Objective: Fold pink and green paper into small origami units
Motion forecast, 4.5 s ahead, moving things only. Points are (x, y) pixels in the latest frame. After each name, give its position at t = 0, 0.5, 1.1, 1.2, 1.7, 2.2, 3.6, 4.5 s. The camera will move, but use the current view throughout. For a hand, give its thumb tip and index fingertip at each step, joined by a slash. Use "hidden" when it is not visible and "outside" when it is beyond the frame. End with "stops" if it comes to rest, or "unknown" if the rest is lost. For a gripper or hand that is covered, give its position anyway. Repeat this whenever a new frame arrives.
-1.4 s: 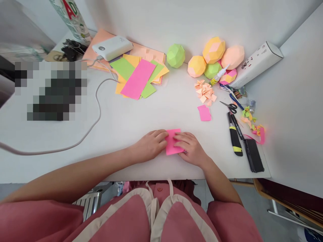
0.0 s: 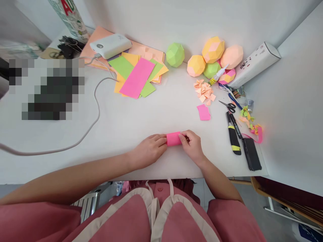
left hand: (165, 146)/(166, 148) (160, 147)/(165, 148) (165, 152)/(171, 146) (164, 152)/(170, 146) (164, 152)/(170, 147) (164, 154)/(169, 145) (165, 159)/(171, 147) (169, 150)/(170, 148)
right hand: (180, 134)/(179, 138) (178, 134)/(175, 136) (177, 133)/(174, 136) (177, 133)/(174, 136) (177, 134)/(173, 136) (180, 134)/(178, 134) (178, 135)/(175, 135) (178, 146)/(175, 146)

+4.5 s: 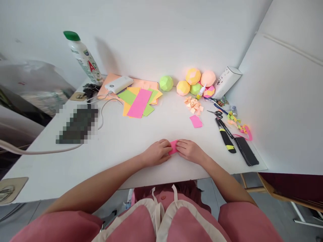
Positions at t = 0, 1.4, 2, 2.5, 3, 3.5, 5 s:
small folded pink paper: (173, 147) (167, 145) (168, 146) (174, 139) (169, 137) (173, 134) (171, 136)
left hand: (170, 155)/(172, 154) (166, 143)/(163, 147) (166, 143)/(165, 144) (169, 142)/(168, 141) (170, 142)/(167, 145) (168, 143)/(164, 145) (170, 147)/(166, 150)
right hand: (178, 151)/(175, 151) (173, 142)/(173, 143) (170, 143)/(169, 145) (178, 133)/(178, 136) (171, 144)/(172, 137) (174, 139)/(175, 132) (174, 140)/(173, 128)

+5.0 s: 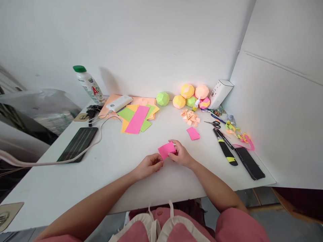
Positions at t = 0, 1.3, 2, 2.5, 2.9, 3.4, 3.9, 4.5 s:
small folded pink paper: (167, 150) (193, 134) stops
long pink paper strip: (137, 119) (139, 119) (149, 132) (166, 162) (178, 166) (175, 166) (171, 163) (169, 161)
left hand: (165, 163)/(161, 165) (142, 138)/(142, 137) (154, 154)/(158, 146) (164, 167)/(166, 154) (169, 183)/(175, 171) (174, 191)/(175, 171) (173, 189)/(173, 170) (173, 188)/(171, 169)
right hand: (169, 155)/(168, 142) (191, 137)/(196, 128) (169, 155)/(167, 142) (175, 164)/(174, 167) (183, 160)/(182, 153) (181, 158)/(180, 151) (177, 154)/(173, 151) (176, 154)/(173, 153)

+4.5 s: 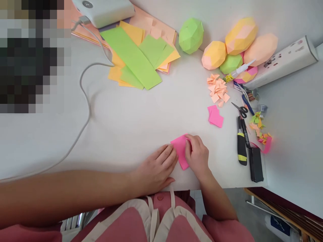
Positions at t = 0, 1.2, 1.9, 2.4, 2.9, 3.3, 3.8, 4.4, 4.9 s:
long pink paper strip: (181, 151) (181, 150) (182, 151) (184, 149) (186, 152) (184, 154) (184, 157) (164, 163) (171, 172)
left hand: (175, 179)/(178, 156) (174, 177)/(177, 156) (174, 181)/(179, 159) (170, 193)/(184, 165) (165, 193)/(186, 168) (174, 186)/(183, 161) (182, 161)/(180, 159) (170, 149)/(164, 145) (176, 155)/(168, 151)
right hand: (189, 141)/(184, 136) (191, 143)/(184, 136) (190, 143)/(184, 136) (188, 154)/(189, 143) (201, 158)/(209, 146) (193, 169)/(187, 167) (192, 164)/(186, 166) (191, 150)/(190, 157) (181, 157)/(182, 159)

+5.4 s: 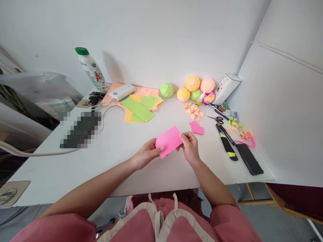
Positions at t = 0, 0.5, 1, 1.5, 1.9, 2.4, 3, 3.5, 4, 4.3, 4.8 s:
long pink paper strip: (169, 141) (160, 154) (161, 139) (161, 153) (165, 146) (160, 148) (166, 159) (171, 164) (169, 160) (168, 158) (166, 156)
left hand: (163, 145)/(163, 143) (158, 141)/(158, 136) (158, 140)/(155, 138) (160, 151)/(162, 149) (163, 152)/(165, 152) (157, 141)/(158, 142) (163, 150)/(164, 148) (165, 160)/(167, 160) (164, 161)/(164, 162) (162, 160)/(166, 153) (160, 156)/(165, 147)
right hand: (181, 134)/(182, 138) (171, 151)/(168, 145) (178, 141)/(170, 141) (169, 147)/(168, 149) (173, 144)/(175, 148) (175, 154)/(172, 140) (175, 165)/(171, 167) (177, 169)/(175, 170) (175, 169)/(172, 171) (173, 157)/(171, 160) (173, 151)/(169, 153)

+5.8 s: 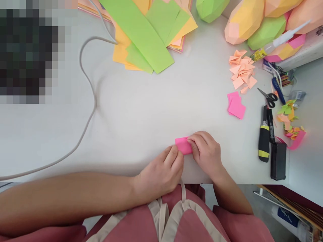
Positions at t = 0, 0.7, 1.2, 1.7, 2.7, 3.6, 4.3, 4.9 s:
long pink paper strip: (184, 145) (193, 143) (187, 151) (182, 143) (182, 138) (183, 135) (183, 135) (183, 138)
left hand: (178, 165)/(181, 158) (186, 159)/(185, 135) (189, 140)/(179, 136) (177, 129)/(181, 126) (175, 137)/(189, 119) (175, 151)/(181, 147) (175, 150)/(180, 144) (175, 153)/(180, 147)
right hand: (193, 139)/(188, 143) (203, 137)/(200, 139) (216, 156)/(213, 150) (195, 154)/(187, 157) (194, 132)/(190, 136) (197, 131)/(188, 125) (199, 132)/(187, 127) (198, 132)/(187, 128)

